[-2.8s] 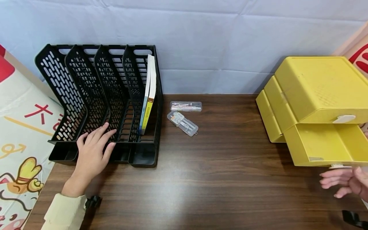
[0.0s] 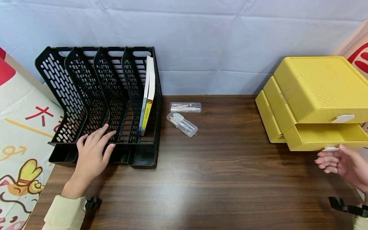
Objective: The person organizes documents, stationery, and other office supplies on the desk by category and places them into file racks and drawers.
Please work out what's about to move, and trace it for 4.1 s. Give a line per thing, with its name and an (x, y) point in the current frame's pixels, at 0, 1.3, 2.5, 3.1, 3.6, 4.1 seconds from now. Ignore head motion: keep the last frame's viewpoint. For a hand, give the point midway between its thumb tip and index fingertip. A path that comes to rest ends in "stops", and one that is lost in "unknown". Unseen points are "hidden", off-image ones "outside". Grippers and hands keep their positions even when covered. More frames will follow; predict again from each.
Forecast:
yellow middle drawer: (323, 137) (315, 130) stops
yellow bottom drawer: (278, 139) (278, 139) (278, 139) (301, 138) (303, 139) (304, 142)
right hand: (332, 149) (321, 132) (310, 141) (307, 142) (307, 143) (309, 149)

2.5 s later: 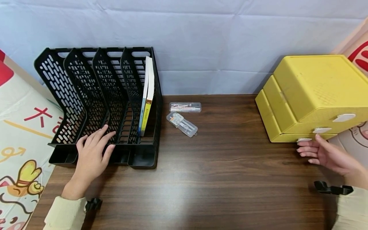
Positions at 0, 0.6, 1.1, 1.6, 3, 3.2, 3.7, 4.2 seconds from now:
yellow bottom drawer: (301, 137) (301, 138) (303, 138) (305, 141) (313, 153) stops
right hand: (310, 140) (307, 142) (308, 142) (310, 149) (321, 174) (320, 174) (325, 177) (327, 168)

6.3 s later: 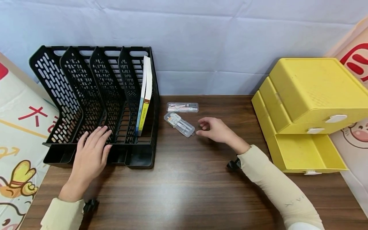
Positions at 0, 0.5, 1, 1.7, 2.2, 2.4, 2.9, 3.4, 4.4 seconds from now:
clear compass case with orange and white label: (179, 125) (179, 124) (181, 124) (189, 128) (205, 127) (213, 128) (235, 135) (261, 144) (301, 156)
right hand: (202, 127) (189, 127) (194, 127) (203, 129) (219, 129) (227, 129) (249, 136) (274, 145) (315, 156)

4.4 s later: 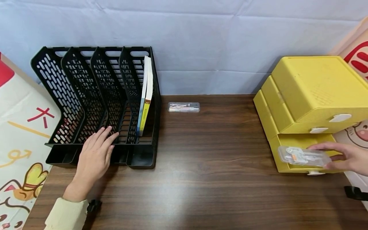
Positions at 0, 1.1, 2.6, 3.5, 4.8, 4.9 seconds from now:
right hand: (319, 156) (313, 157) (305, 155) (304, 159) (306, 148) (302, 146)

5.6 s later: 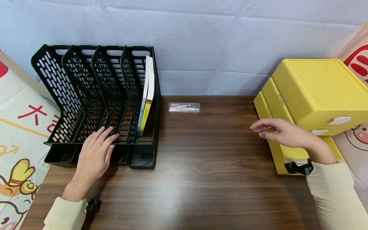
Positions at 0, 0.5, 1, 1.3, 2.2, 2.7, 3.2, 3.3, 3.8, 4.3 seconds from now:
clear case with pink compass: (184, 107) (184, 107) (184, 107) (184, 107) (184, 108) (185, 107) (188, 107) (188, 107) (192, 110) (197, 113)
right hand: (259, 132) (234, 116) (207, 109) (198, 107) (193, 107) (195, 107) (197, 107) (197, 107) (201, 109) (207, 112)

